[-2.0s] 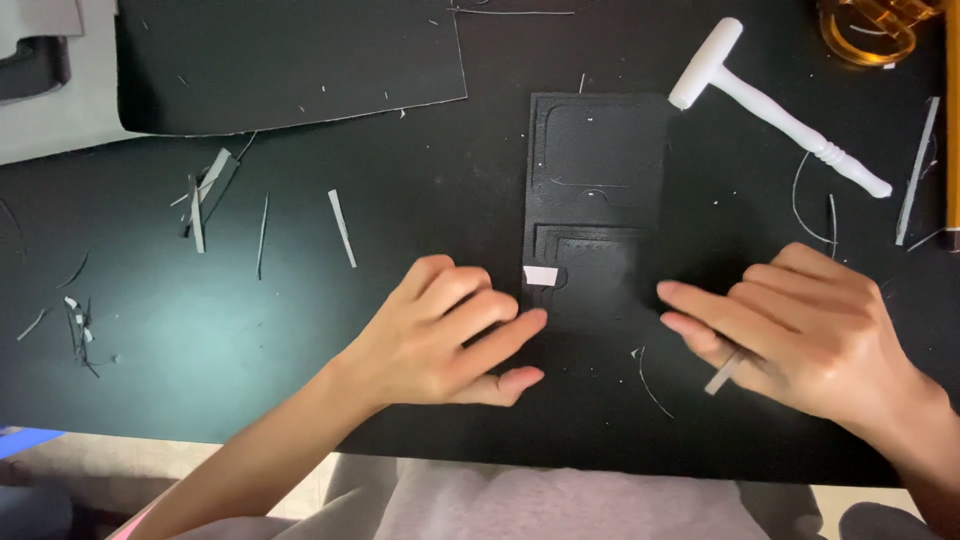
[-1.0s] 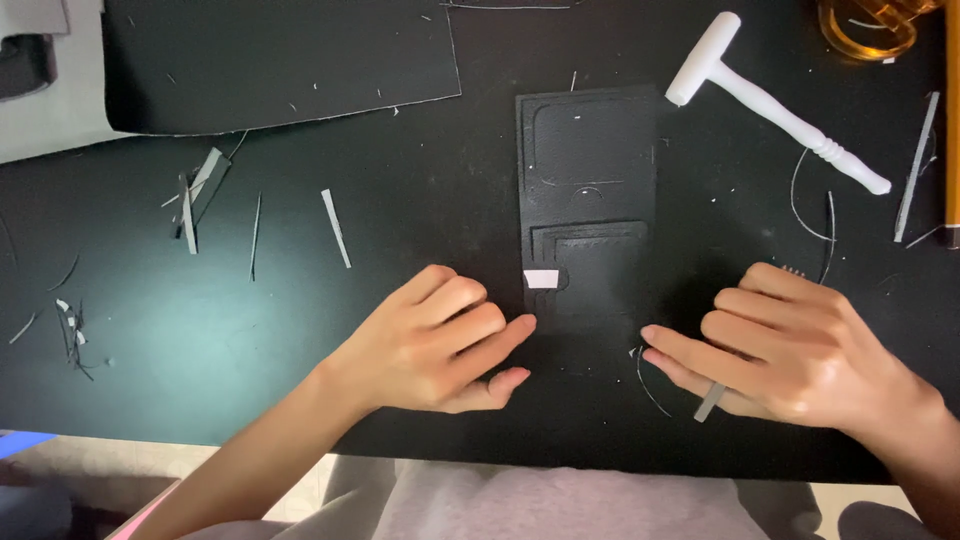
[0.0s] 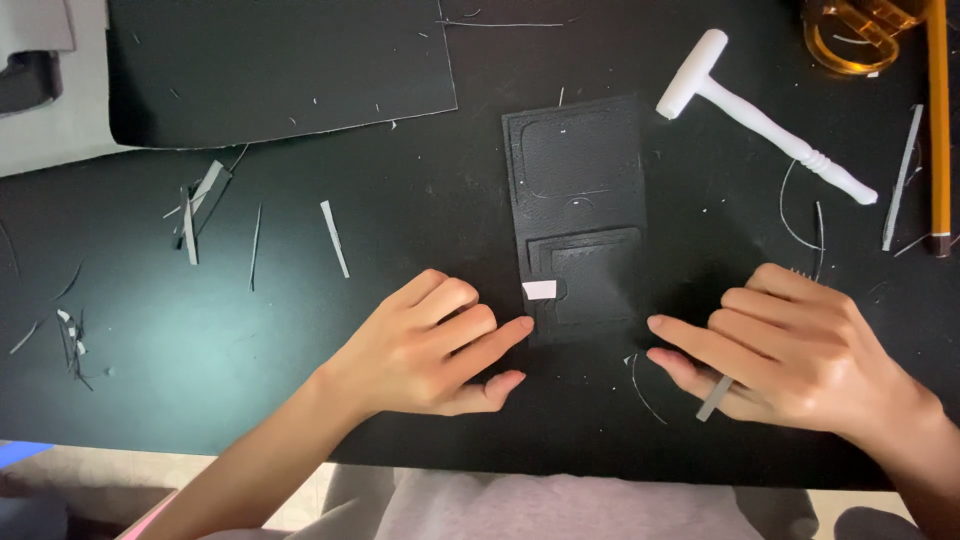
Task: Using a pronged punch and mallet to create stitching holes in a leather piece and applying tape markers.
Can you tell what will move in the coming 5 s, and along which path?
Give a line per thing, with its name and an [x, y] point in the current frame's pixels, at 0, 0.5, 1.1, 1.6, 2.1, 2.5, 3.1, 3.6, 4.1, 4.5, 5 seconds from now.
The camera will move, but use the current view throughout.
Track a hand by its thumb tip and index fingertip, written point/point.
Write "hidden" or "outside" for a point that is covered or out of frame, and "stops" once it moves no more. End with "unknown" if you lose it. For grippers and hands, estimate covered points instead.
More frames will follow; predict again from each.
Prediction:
metal pronged punch: [729, 380] [726, 377] [753, 350] [721, 369] [741, 274] [711, 247] [744, 246] stops
longer white tape strip: hidden hidden hidden hidden hidden hidden hidden outside [571, 359] [567, 374] [578, 317]
left hand: [522, 369]/[520, 328] [521, 365]/[519, 327] [526, 358]/[521, 334] [526, 362]/[514, 335] [515, 339]/[516, 313] [511, 330]/[517, 307] [507, 322]/[514, 310] [504, 322]/[507, 313] [546, 371]/[535, 378] [554, 381]/[541, 391] [558, 317]/[543, 327]
right hand: [652, 346]/[663, 322] [653, 340]/[664, 320] [697, 322]/[689, 304] [666, 338]/[660, 322] [724, 280]/[719, 264] [743, 257]/[739, 230] outside outside [603, 372]/[580, 368] [596, 374]/[592, 376] [595, 322]/[599, 330]

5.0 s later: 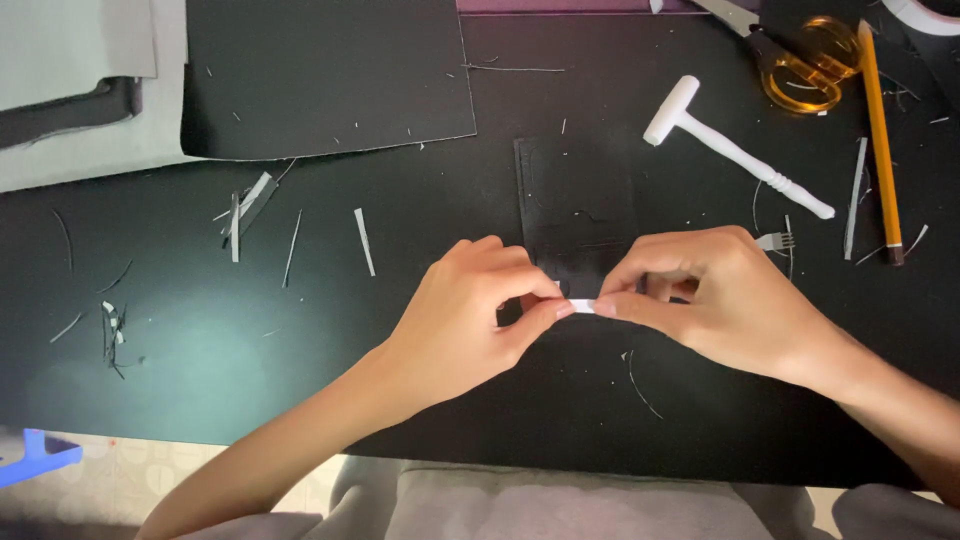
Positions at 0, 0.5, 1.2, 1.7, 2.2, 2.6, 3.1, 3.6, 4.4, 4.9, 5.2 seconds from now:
longer white tape strip: [583, 306] [560, 313] [555, 317] [556, 316] [557, 315] [556, 317] [549, 316] stops
left hand: [566, 305]/[553, 315] [538, 306]/[512, 331] [534, 311]/[514, 332] [530, 308]/[510, 330] [530, 310]/[509, 334] [535, 313]/[509, 335] [524, 313]/[507, 337] [522, 314]/[510, 335] [510, 307]/[493, 334] [511, 307]/[511, 291] [515, 312]/[527, 268]
right hand: [599, 310]/[603, 319] [570, 307]/[589, 328] [567, 309]/[590, 333] [574, 305]/[592, 331] [565, 311]/[590, 330] [569, 304]/[590, 326] [561, 303]/[580, 329] [564, 302]/[584, 319] [577, 327]/[558, 312] [680, 283]/[663, 245] [693, 287]/[657, 262]

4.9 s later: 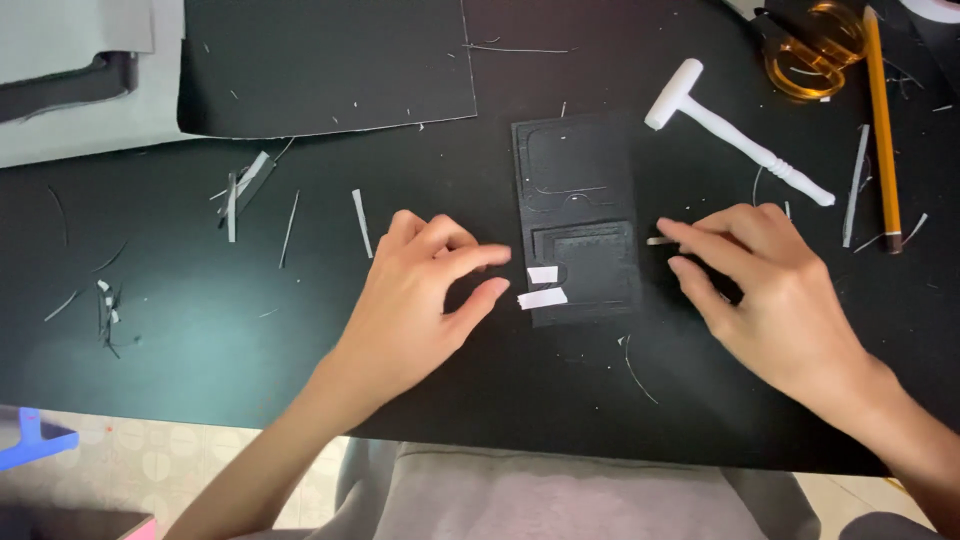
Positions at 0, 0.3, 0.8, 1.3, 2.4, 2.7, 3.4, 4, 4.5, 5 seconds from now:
black leather wallet piece: [576, 219] [576, 219] [571, 217] [569, 206] [569, 202] [567, 203] [570, 207] [566, 204] [569, 200] [572, 196]
metal pronged punch: [667, 240] [667, 240] [667, 240] [667, 240] [667, 240] [667, 240] [667, 240] [667, 240] [667, 240] [715, 235]
longer white tape strip: [542, 299] [542, 299] [542, 299] [544, 285] stops
left hand: [507, 287]/[507, 271] [512, 292]/[524, 248] [493, 284]/[522, 248] [501, 273]/[531, 269] [532, 255]/[547, 271] [537, 268]/[543, 266] [530, 307]/[523, 280] [524, 329]/[549, 280] [582, 317]/[614, 275] [585, 305]/[609, 277]
right hand: [677, 266]/[661, 227] [690, 270]/[655, 243] [608, 328]/[612, 282] [607, 300]/[602, 287] [574, 267]/[567, 264] [574, 267]/[566, 262] [589, 318]/[597, 271] [618, 312]/[626, 274] [767, 172]/[763, 159] [700, 232]/[705, 221]

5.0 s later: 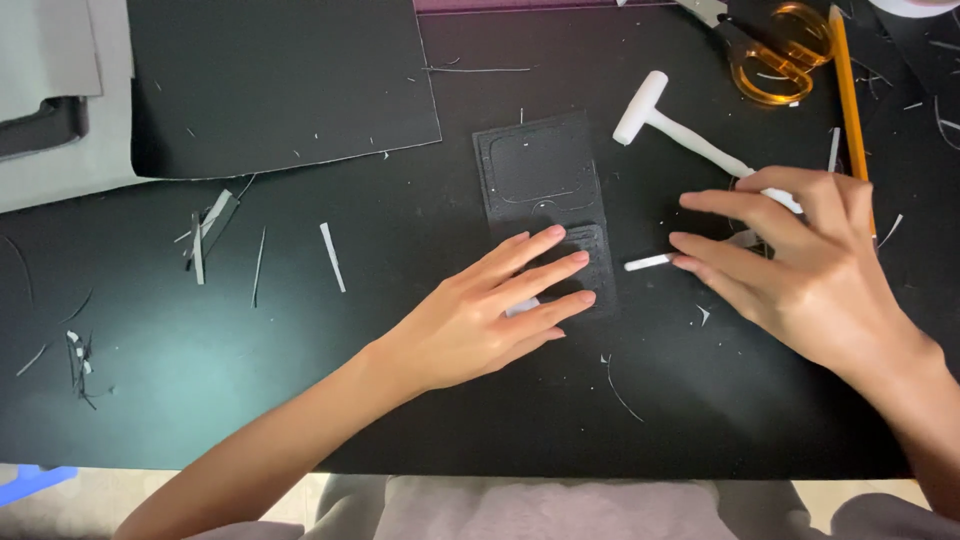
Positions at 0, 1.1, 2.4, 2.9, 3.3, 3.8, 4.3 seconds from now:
metal pronged punch: [690, 253] [684, 316] [641, 340] [641, 343] [643, 343] [703, 327] [704, 236]
left hand: [565, 329]/[586, 302] [558, 309]/[591, 301] [509, 300]/[532, 302] [471, 292]/[516, 303] [446, 296]/[501, 300] [548, 309]/[562, 299] [568, 340]/[571, 284]
right hand: [676, 250]/[680, 239] [659, 328]/[623, 306] [652, 334]/[607, 310] [655, 332]/[609, 312] [659, 331]/[608, 314] [702, 320]/[663, 288] [696, 261]/[677, 230]

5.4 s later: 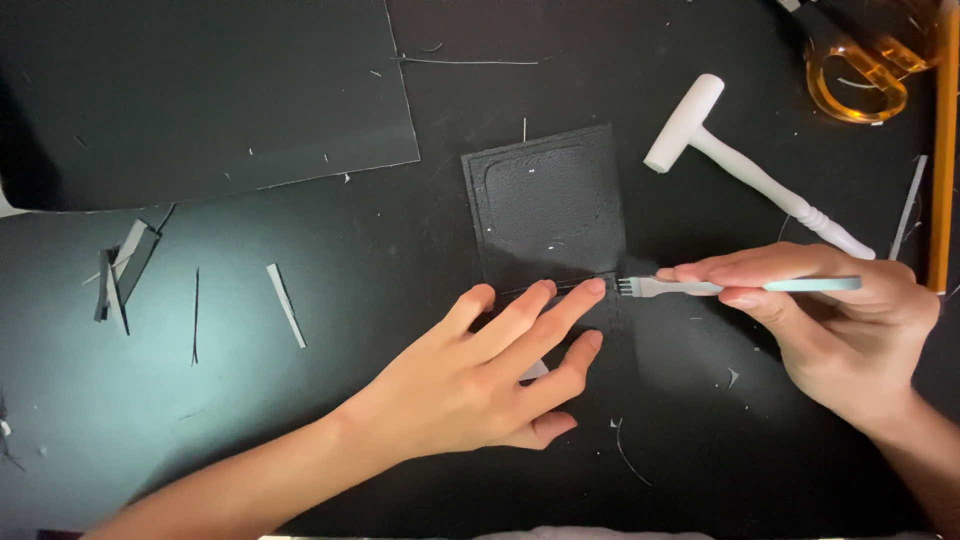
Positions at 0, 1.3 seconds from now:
right hand: [727, 292]/[713, 279] [730, 304]/[721, 297]

